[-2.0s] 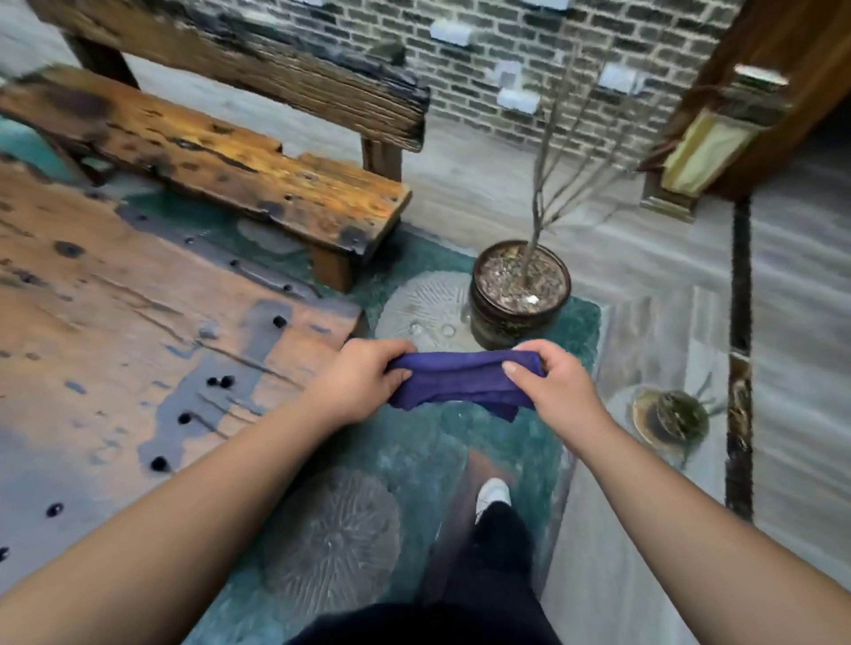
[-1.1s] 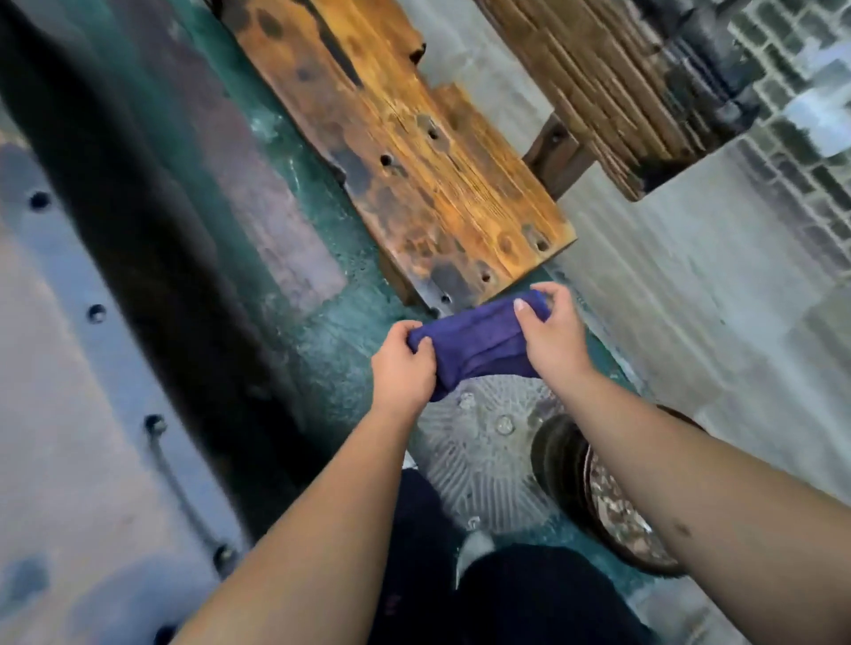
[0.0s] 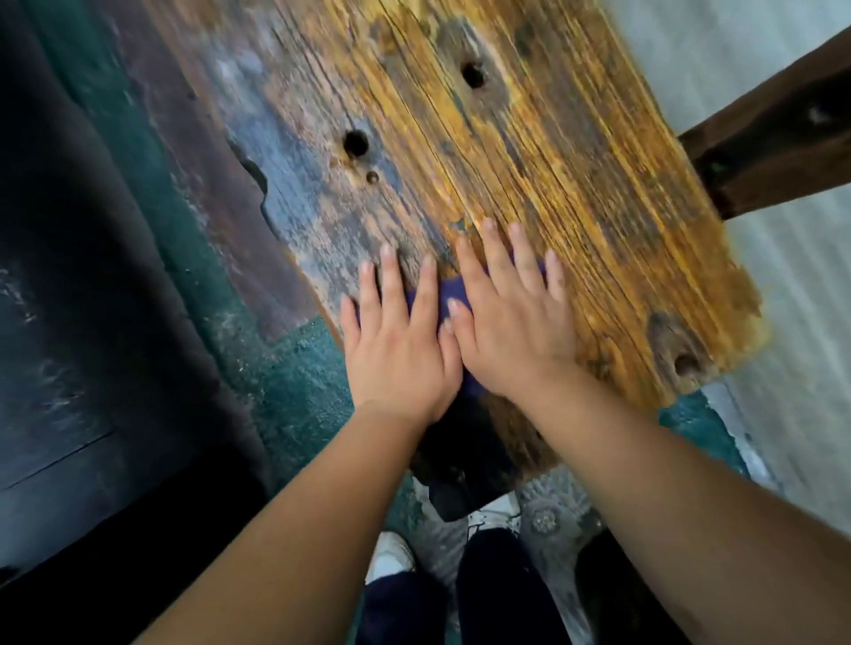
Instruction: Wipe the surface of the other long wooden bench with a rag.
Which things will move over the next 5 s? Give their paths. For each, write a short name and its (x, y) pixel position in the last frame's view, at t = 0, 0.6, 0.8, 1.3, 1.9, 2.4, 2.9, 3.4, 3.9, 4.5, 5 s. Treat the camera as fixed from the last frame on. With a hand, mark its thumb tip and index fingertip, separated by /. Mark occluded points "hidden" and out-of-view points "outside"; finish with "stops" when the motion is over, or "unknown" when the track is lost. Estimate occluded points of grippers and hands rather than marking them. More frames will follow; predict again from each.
purple rag: (453, 309) (345, 50) (339, 27) (352, 48) (600, 305) (566, 211) (409, 6) outside outside (274, 72) outside
left hand: (443, 320)/(423, 263) (322, 18)/outside outside (351, 46)/outside (589, 317)/(573, 262) (558, 219)/(542, 165) (398, 9)/outside outside outside (258, 82)/(245, 45) outside
right hand: (457, 299)/(471, 241) outside outside (358, 34)/outside (606, 316)/(612, 256) (572, 215)/(577, 148) (410, 2)/outside outside outside (277, 74)/(277, 19) outside

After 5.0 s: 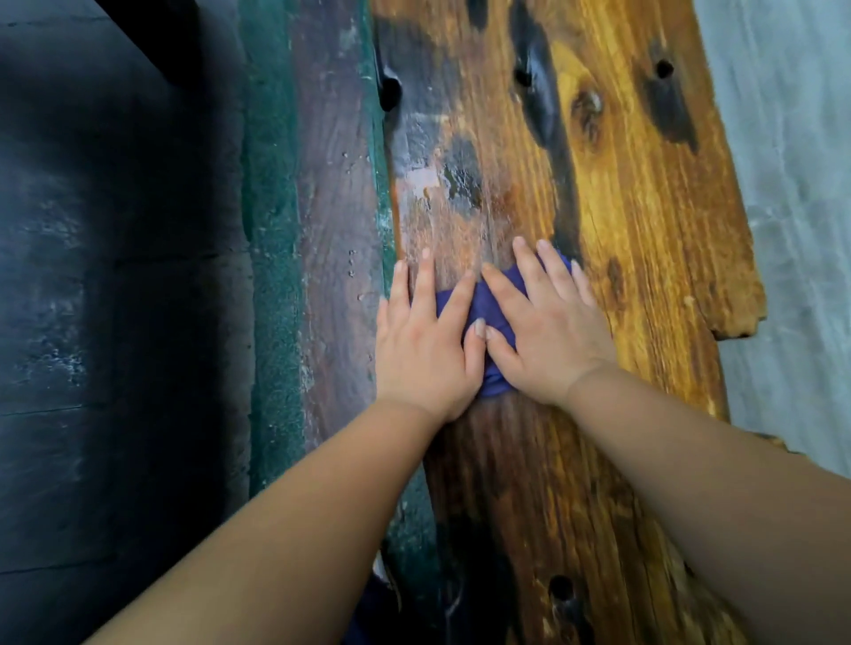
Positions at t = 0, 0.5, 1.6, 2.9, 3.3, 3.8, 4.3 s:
purple rag: (483, 328) (462, 115) (465, 83) (531, 203) (593, 50) outside outside
left hand: (475, 323)/(465, 275) (454, 91)/(449, 58) (454, 63)/(454, 37) (520, 198)/(555, 159) (590, 35)/(609, 6) outside outside
right hand: (489, 326)/(494, 268) (467, 104)/(482, 59) (467, 72)/(486, 37) (525, 210)/(564, 183) (601, 41)/(630, 24) outside outside

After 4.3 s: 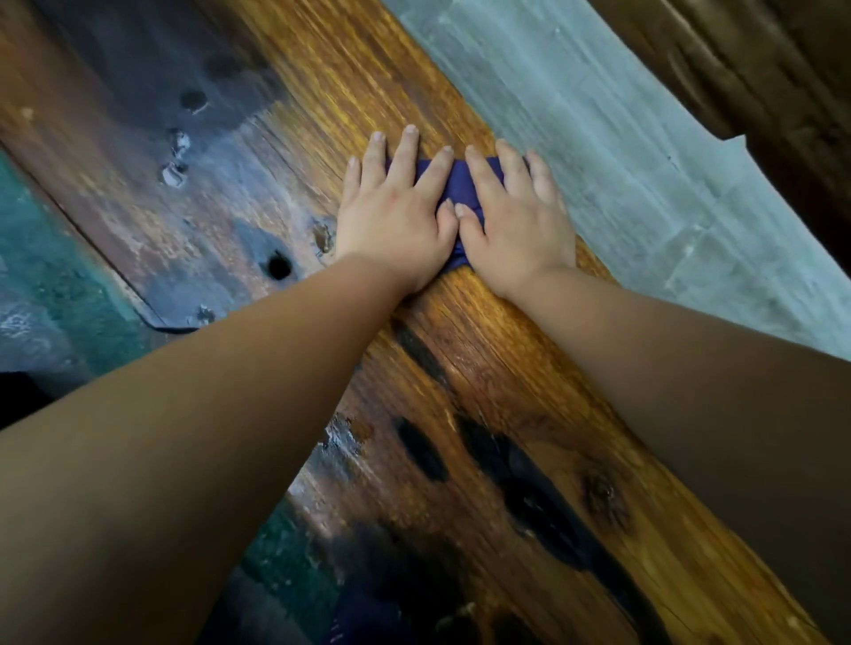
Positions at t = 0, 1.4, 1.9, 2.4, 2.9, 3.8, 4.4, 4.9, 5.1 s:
purple rag: (457, 206) (277, 323) (169, 169) (139, 125) (145, 128) (250, 146) outside outside outside
left hand: (449, 202)/(441, 152) (268, 332)/(246, 279) (148, 166)/(122, 117) (118, 128)/(99, 86) (119, 125)/(103, 84) (231, 139)/(225, 99) outside outside outside
right hand: (461, 205)/(475, 152) (275, 311)/(272, 255) (156, 149)/(148, 100) (128, 109)/(125, 65) (132, 110)/(134, 75) (244, 132)/(252, 94) outside outside outside

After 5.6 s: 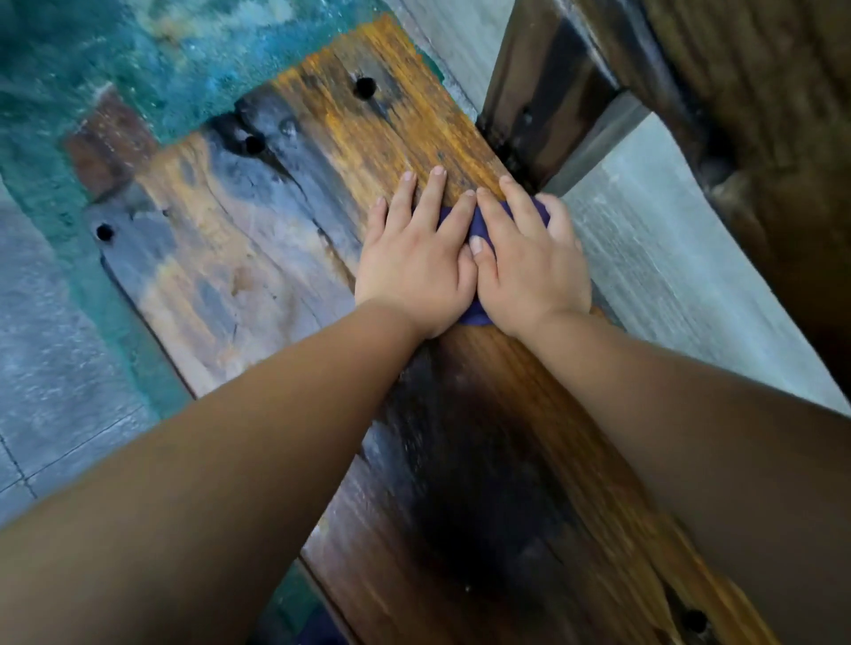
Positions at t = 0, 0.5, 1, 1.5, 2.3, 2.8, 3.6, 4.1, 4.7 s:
purple rag: (476, 255) (401, 466) (318, 402) (204, 223) (224, 227) (387, 368) (350, 93) (357, 92) (314, 400)
left hand: (470, 242)/(466, 197) (388, 490)/(366, 430) (298, 417)/(279, 360) (167, 226)/(150, 182) (186, 226)/(168, 180) (367, 368)/(355, 310) (319, 58)/(313, 37) (324, 59)/(314, 31) (259, 430)/(235, 398)
right hand: (478, 238)/(486, 193) (398, 486)/(401, 416) (306, 407)/(303, 348) (177, 214)/(173, 166) (205, 222)/(205, 172) (379, 359)/(387, 304) (334, 58)/(343, 24) (338, 55)/(351, 24) (311, 390)/(320, 349)

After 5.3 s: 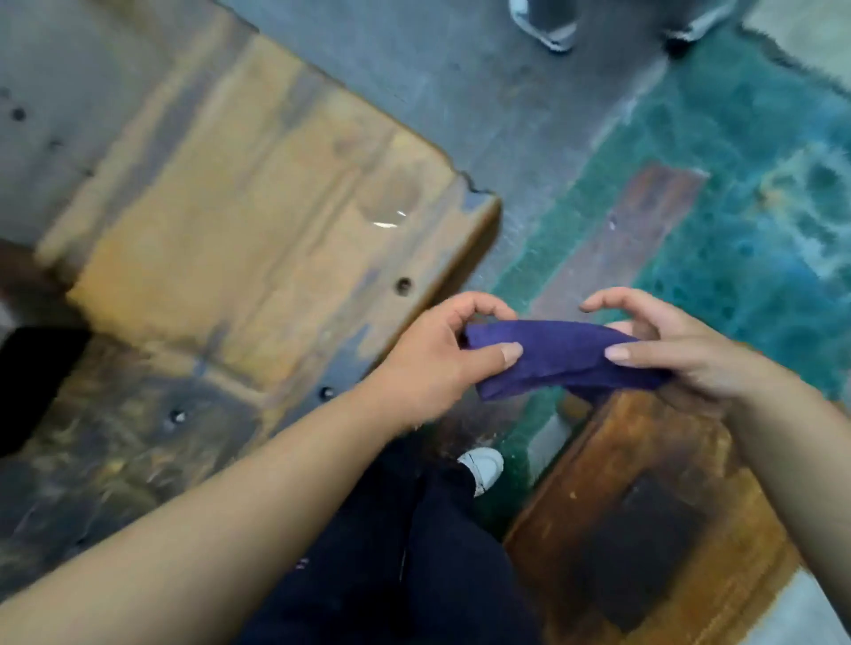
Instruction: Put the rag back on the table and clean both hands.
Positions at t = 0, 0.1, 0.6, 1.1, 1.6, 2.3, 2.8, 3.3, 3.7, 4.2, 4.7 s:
purple rag: (558, 356) (507, 341) (234, 271) (230, 247) (238, 192) (238, 192) hidden hidden hidden hidden hidden
left hand: (517, 359)/(509, 329) (429, 330)/(420, 296) (162, 311)/(126, 258) (183, 214)/(104, 174) outside outside outside outside outside outside outside
right hand: (598, 374)/(578, 319) (553, 327)/(515, 277) (245, 225)/(235, 175) (258, 181)/(241, 106) outside outside outside outside outside outside outside

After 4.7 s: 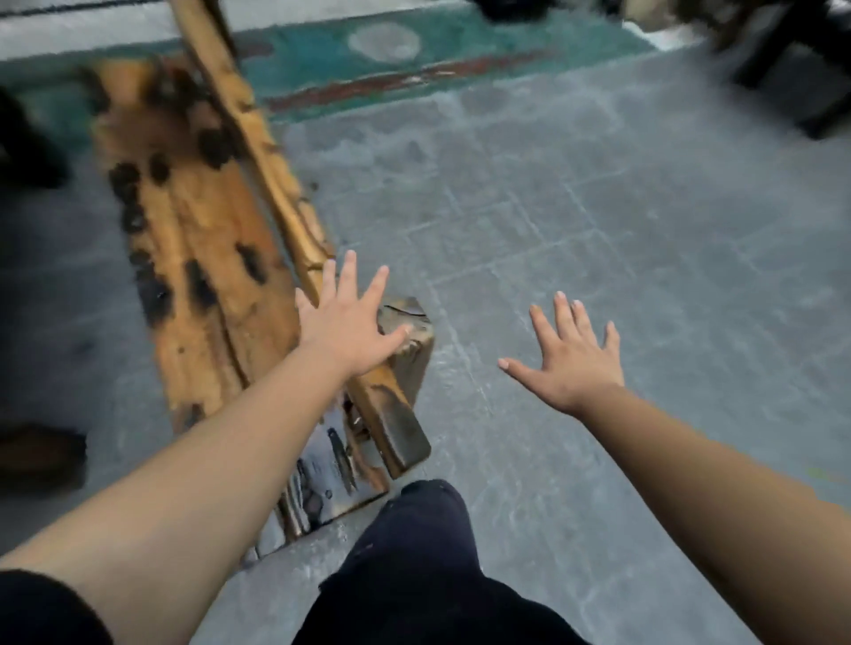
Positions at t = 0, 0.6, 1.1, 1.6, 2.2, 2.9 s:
long wooden bench with backrest and black knots: (226, 286) (226, 286) (232, 272) (217, 284) (209, 283) (169, 295)
left hand: (412, 324)/(383, 267) (312, 325)/(252, 315) (376, 372)/(333, 406) (365, 379)/(375, 408) (358, 383)/(368, 414) (275, 442)/(284, 478)
right hand: (501, 357)/(535, 304) (350, 300)/(325, 258) (346, 325)/(318, 326) (327, 344)/(325, 328) (314, 348)/(309, 334) (239, 392)/(251, 377)

